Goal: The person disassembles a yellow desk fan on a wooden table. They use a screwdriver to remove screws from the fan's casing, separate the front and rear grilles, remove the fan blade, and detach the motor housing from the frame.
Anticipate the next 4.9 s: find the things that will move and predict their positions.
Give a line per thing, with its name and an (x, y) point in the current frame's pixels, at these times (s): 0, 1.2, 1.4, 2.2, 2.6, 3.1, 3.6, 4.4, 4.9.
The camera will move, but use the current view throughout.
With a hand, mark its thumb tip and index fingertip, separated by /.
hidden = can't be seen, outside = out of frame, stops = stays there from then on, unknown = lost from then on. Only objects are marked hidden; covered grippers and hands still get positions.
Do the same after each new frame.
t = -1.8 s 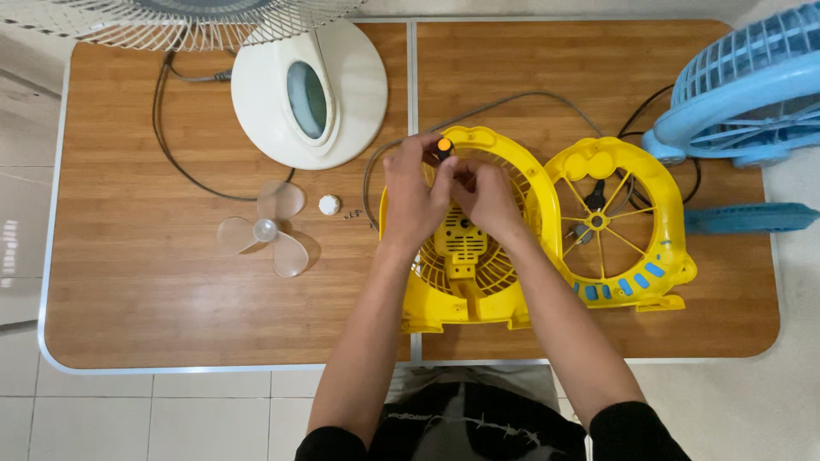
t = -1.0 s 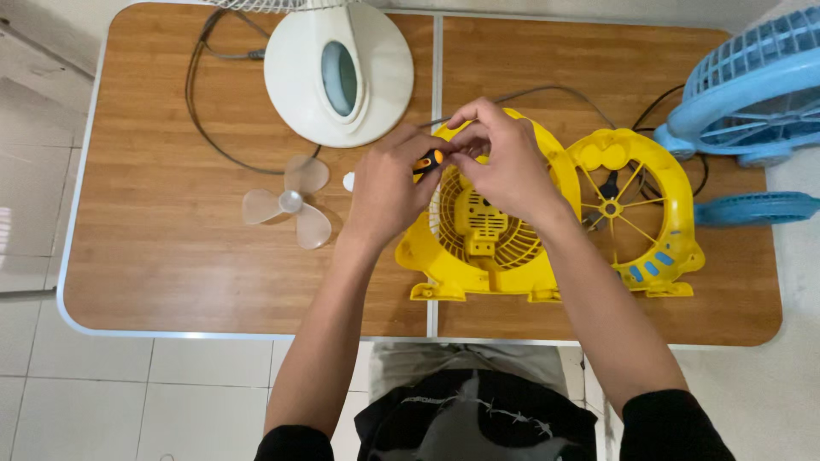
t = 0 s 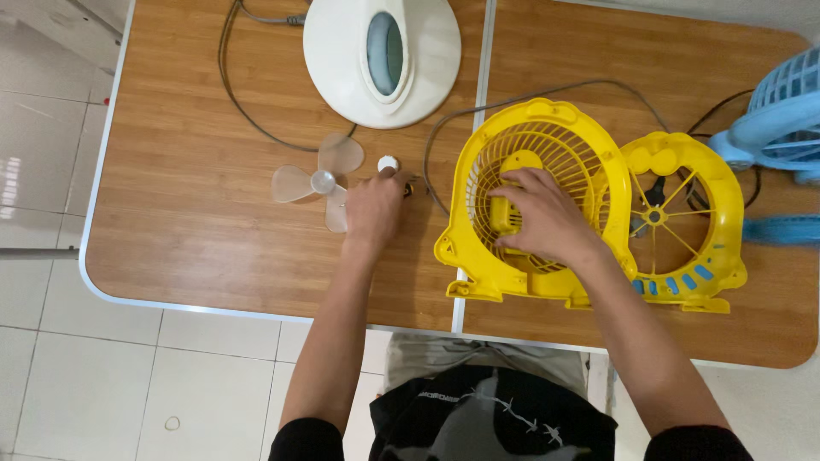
black and orange screwdriver: (406, 190) (527, 160) (545, 170) (536, 178) (536, 184) (537, 186) (528, 182) (538, 183) (536, 182)
left hand: (391, 192)/(404, 180) (535, 175)/(543, 135) (553, 186)/(551, 149) (537, 190)/(544, 158) (536, 192)/(558, 166) (536, 195)/(551, 173) (545, 196)/(535, 175) (547, 193)/(551, 174) (556, 193)/(553, 168)
right hand: (501, 245)/(495, 194) (530, 233)/(532, 171) (537, 231)/(537, 178) (536, 209)/(547, 179) (540, 201)/(538, 173) (535, 199)/(532, 177) (531, 199)/(531, 179) stops

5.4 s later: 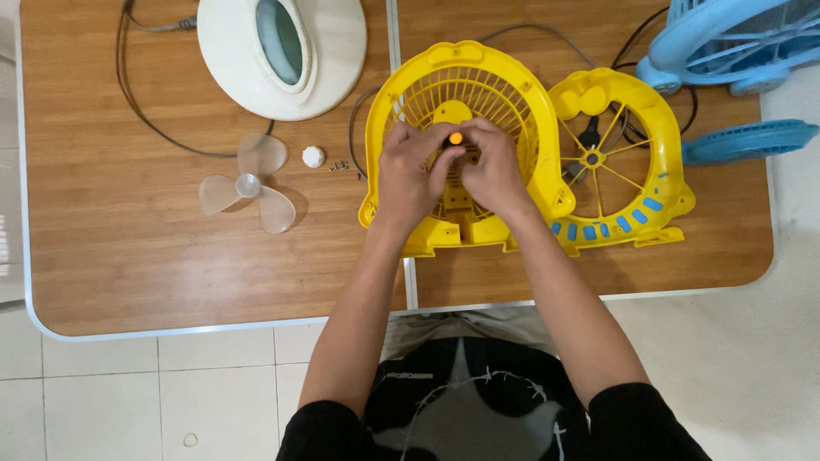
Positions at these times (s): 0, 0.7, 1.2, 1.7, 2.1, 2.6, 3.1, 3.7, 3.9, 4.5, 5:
left hand: (461, 152)/(456, 128) (450, 147)/(459, 125) (457, 148)/(439, 124) (453, 148)/(453, 126) (466, 152)/(445, 128) (460, 150)/(458, 128) (463, 150)/(449, 126) (461, 152)/(451, 131) (463, 148)/(449, 125) (453, 148)/(452, 128) (448, 147)/(456, 119)

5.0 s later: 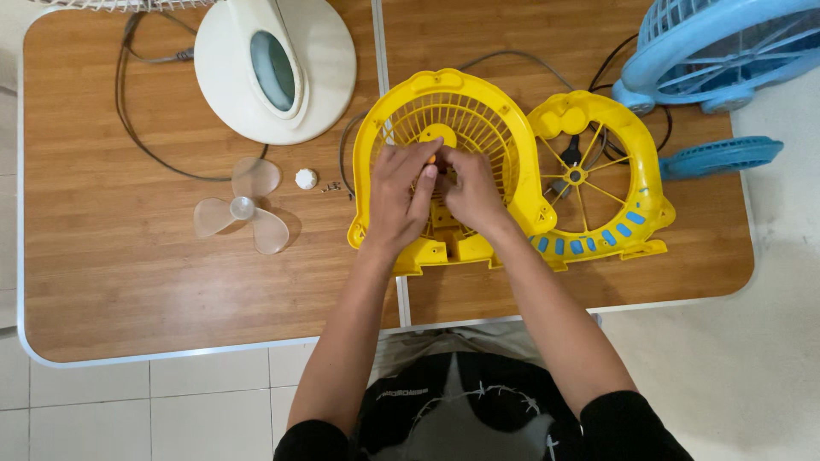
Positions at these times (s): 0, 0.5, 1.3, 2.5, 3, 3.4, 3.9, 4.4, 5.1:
left hand: (431, 169)/(437, 143) (435, 170)/(433, 153) (445, 170)/(434, 147) (433, 169)/(438, 141) (456, 176)/(430, 158) (438, 166)/(447, 141) (445, 170)/(430, 141) (448, 170)/(433, 151) (444, 170)/(426, 153)
right hand: (436, 176)/(428, 159) (435, 179)/(435, 163) (440, 178)/(439, 160) (453, 179)/(432, 156) (442, 182)/(438, 162) (447, 178)/(431, 151) (440, 177)/(437, 162) stops

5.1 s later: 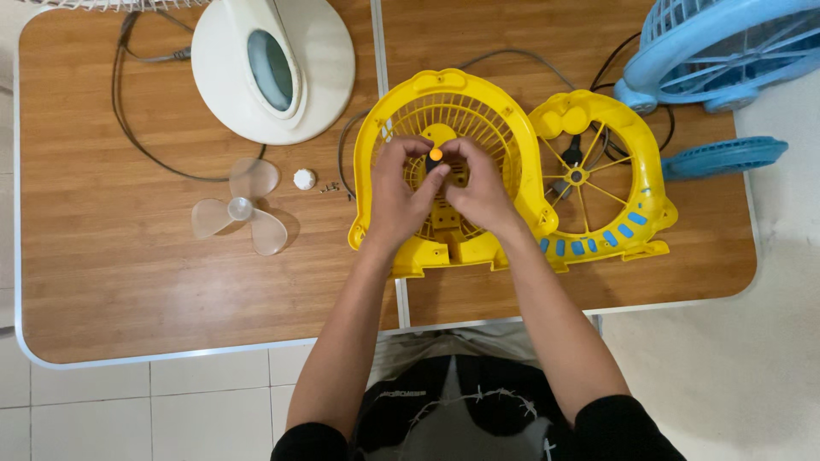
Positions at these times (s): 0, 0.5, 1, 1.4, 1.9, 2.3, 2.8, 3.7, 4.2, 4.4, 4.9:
black and orange screwdriver: (434, 159) (432, 153) (433, 153) (430, 163) (433, 156) (427, 159) (465, 155) stops
left hand: (444, 169)/(426, 151) (433, 167)/(432, 140) (436, 169)/(427, 135) (445, 173)/(425, 156) (430, 170)/(433, 142) (442, 167)/(419, 151) (472, 171)/(470, 141) (469, 175)/(481, 148) (466, 175)/(481, 148) (473, 179)/(485, 147) (465, 167)/(482, 138)
right hand: (442, 180)/(440, 154) (444, 175)/(431, 158) (438, 176)/(434, 159) (434, 185)/(435, 159) (438, 177)/(425, 160) (447, 170)/(432, 146) (466, 177)/(468, 162) (468, 174)/(471, 157) stops

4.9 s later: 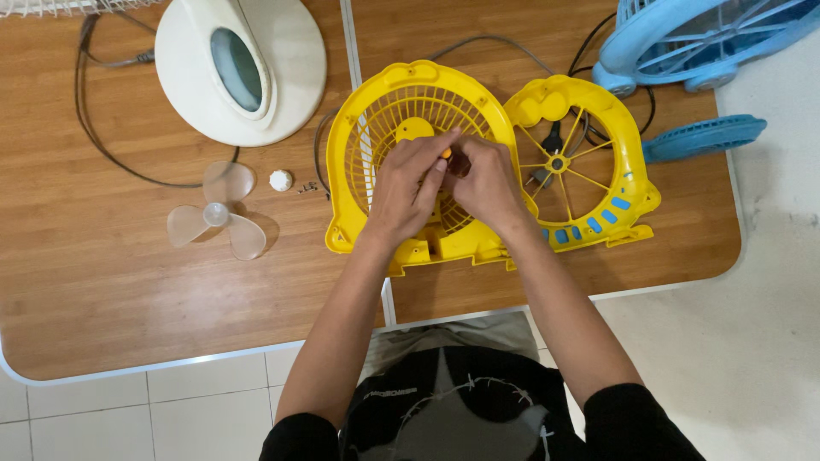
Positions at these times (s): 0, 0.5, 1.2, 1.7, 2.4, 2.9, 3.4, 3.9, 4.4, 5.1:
left hand: (441, 163)/(456, 133) (448, 164)/(459, 148) (439, 167)/(454, 139) (455, 168)/(450, 148) (447, 163)/(447, 145) (449, 167)/(451, 142) (454, 170)/(448, 145) (445, 162)/(455, 141) (459, 164)/(449, 145) (463, 169)/(457, 145)
right hand: (442, 167)/(447, 151) (448, 165)/(450, 154) (450, 168)/(449, 155) stops

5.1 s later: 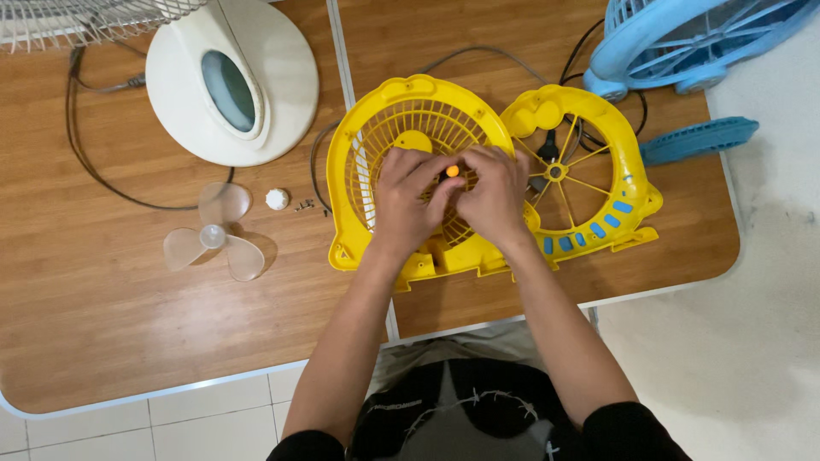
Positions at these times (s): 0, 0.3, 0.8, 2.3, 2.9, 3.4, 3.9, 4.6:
left hand: (460, 182)/(453, 158) (464, 182)/(448, 160) (448, 178)/(452, 158) (441, 178)/(448, 153) (459, 189)/(436, 168) (445, 185)/(453, 155) (446, 178)/(436, 152) (449, 177)/(432, 152)

